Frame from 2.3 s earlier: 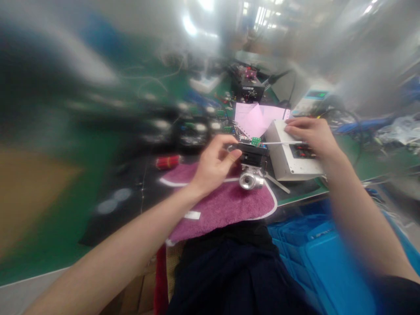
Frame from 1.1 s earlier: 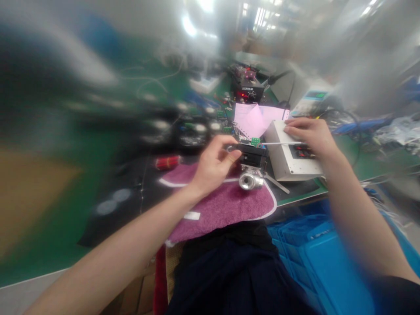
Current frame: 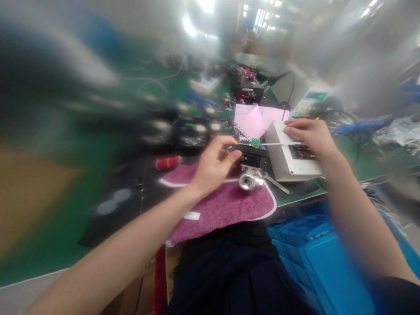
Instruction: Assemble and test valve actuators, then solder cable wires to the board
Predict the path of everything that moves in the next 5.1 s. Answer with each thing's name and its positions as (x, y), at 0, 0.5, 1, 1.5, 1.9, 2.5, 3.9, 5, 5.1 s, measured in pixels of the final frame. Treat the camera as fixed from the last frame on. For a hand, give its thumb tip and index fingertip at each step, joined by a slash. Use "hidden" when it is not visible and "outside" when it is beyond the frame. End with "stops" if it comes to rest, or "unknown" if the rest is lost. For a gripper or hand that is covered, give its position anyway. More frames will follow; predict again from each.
black valve actuator with steel valve body: (252, 164) (252, 163) (252, 163) (250, 164) (250, 164) (251, 166) (247, 167) (264, 179) (265, 180)
left hand: (241, 153)/(236, 145) (241, 153)/(236, 146) (241, 154)/(237, 146) (241, 153)/(237, 146) (242, 155)/(239, 147) (238, 153)/(238, 150) (238, 151)/(242, 142) (247, 200)/(247, 177) (244, 201)/(246, 178)
right hand: (286, 131)/(287, 130) (285, 131)/(286, 129) (300, 116)/(294, 124) (298, 124)/(299, 123) (304, 115)/(303, 116) (263, 150)/(257, 143) (266, 160)/(263, 150) (289, 185)/(287, 176) (287, 190)/(285, 181)

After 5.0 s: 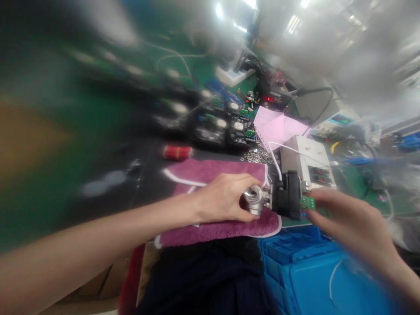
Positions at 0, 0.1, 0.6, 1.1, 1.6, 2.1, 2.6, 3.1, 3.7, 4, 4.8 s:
black valve actuator with steel valve body: (279, 197) (281, 200) (267, 200) (267, 200) (267, 202) (264, 200) (261, 202) (262, 202) (263, 200) stops
left hand: (257, 217)/(261, 190) (255, 217)/(262, 192) (248, 220)/(253, 192) (247, 221)/(252, 192) (249, 222)/(253, 191) (246, 221)/(252, 190) (240, 218)/(250, 190) (238, 218)/(249, 190) (240, 218)/(250, 190) (240, 219)/(251, 191) (248, 221)/(253, 191)
right hand: (305, 210)/(304, 201) (302, 215)/(302, 206) (280, 213)/(279, 205) (277, 214)/(277, 203) (277, 215)/(277, 203) (278, 214)/(278, 203) (276, 214)/(274, 204) (277, 211)/(271, 204) (278, 211)/(274, 203) (279, 208)/(272, 204) (281, 213)/(277, 208)

